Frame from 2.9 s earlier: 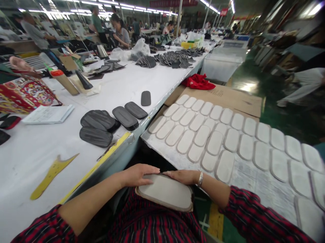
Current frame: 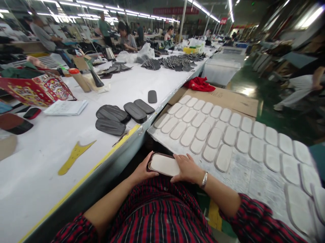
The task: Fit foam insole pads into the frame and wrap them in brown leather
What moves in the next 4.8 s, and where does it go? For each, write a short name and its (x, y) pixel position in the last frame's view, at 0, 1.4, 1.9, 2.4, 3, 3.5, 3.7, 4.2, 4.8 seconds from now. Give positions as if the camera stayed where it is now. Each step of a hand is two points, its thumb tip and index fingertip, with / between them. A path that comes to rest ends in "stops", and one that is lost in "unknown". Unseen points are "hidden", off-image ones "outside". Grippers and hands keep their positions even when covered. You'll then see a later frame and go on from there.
yellow forked tool: (75, 155) hidden hidden (112, 169) (202, 181) (209, 183) (204, 181) (201, 175) (198, 180)
brown leather shell with white foam pad: (167, 165) (172, 168) (172, 168) (172, 168) (172, 168) (175, 170) (175, 170) (173, 169) (172, 171)
right hand: (171, 183)/(173, 155) (180, 184)/(175, 191) (180, 178)/(174, 192) (178, 183)/(170, 189) (210, 182)/(199, 176) (212, 175)/(209, 183) (206, 172)/(205, 181) (201, 163)/(202, 171) (198, 170)/(200, 178)

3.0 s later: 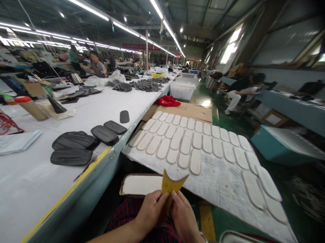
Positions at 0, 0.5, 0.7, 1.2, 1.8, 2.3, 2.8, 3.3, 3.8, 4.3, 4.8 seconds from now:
yellow forked tool: (170, 190) (182, 189) (178, 188) (174, 182) (171, 189) (176, 192) (174, 190) (179, 177) (148, 171) (131, 168) (139, 174)
brown leather shell with white foam pad: (144, 185) (150, 187) (150, 186) (148, 186) (146, 189) (146, 186) (145, 185) (146, 185) (149, 188) (151, 192) (148, 189)
left hand: (170, 196)/(169, 205) (166, 177)/(166, 177) (167, 177)/(168, 178) (160, 184)/(167, 169) (161, 186)/(166, 179) (162, 182)/(167, 178) (167, 206)/(167, 169) (158, 190)/(158, 162) (110, 178)/(122, 174) (117, 181)/(128, 179) (122, 181)/(128, 175)
right hand: (176, 189)/(168, 187) (182, 181)/(182, 191) (178, 180)/(179, 190) (172, 172)/(175, 180) (170, 180)/(174, 188) (176, 183)/(179, 190) (174, 180)/(175, 187) (178, 170)/(181, 176) (143, 164)/(151, 170) (123, 171)/(132, 170) (131, 174)/(140, 175)

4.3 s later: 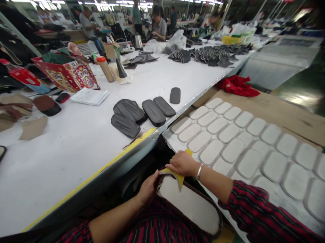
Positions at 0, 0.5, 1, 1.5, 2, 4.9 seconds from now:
yellow forked tool: (179, 172) (183, 180) (194, 222) (156, 195) (152, 198) hidden
brown leather shell with white foam pad: (189, 205) (189, 204) (187, 196) (188, 198) (190, 200) (189, 193)
left hand: (157, 172)/(166, 171) (164, 179)/(169, 172) (157, 170)/(171, 172) (158, 165)/(175, 171) (171, 168)/(179, 177) (118, 133)/(116, 126)
right hand: (166, 166)/(174, 167) (174, 174)/(181, 178) outside/(191, 242) (152, 207)/(152, 209) (156, 215)/(153, 207) unknown

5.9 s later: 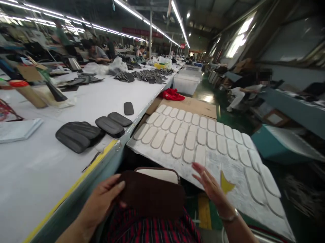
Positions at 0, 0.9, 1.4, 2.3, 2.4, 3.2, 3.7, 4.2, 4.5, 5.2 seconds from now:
brown oval leather piece: (151, 194) (157, 179) (155, 177) (155, 177) (155, 177) (157, 177) (157, 178) (157, 177) (158, 177) (151, 178)
left hand: (123, 183)/(124, 178) (134, 175)/(129, 184) (134, 173)/(129, 182) (136, 173)/(129, 184) (137, 173)/(129, 184) (138, 174)/(129, 184) (140, 178)/(135, 177) (172, 195)/(178, 190) (166, 196)/(172, 192) (137, 188)/(132, 173)
right hand: (205, 173)/(195, 167) (174, 178)/(179, 187) unknown

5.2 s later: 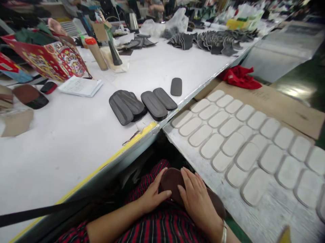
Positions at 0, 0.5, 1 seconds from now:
left hand: (170, 194)/(166, 170) (165, 181)/(169, 170) (168, 178)/(171, 166)
right hand: (181, 190)/(181, 173) (173, 188)/(170, 173) (184, 209)/(180, 187)

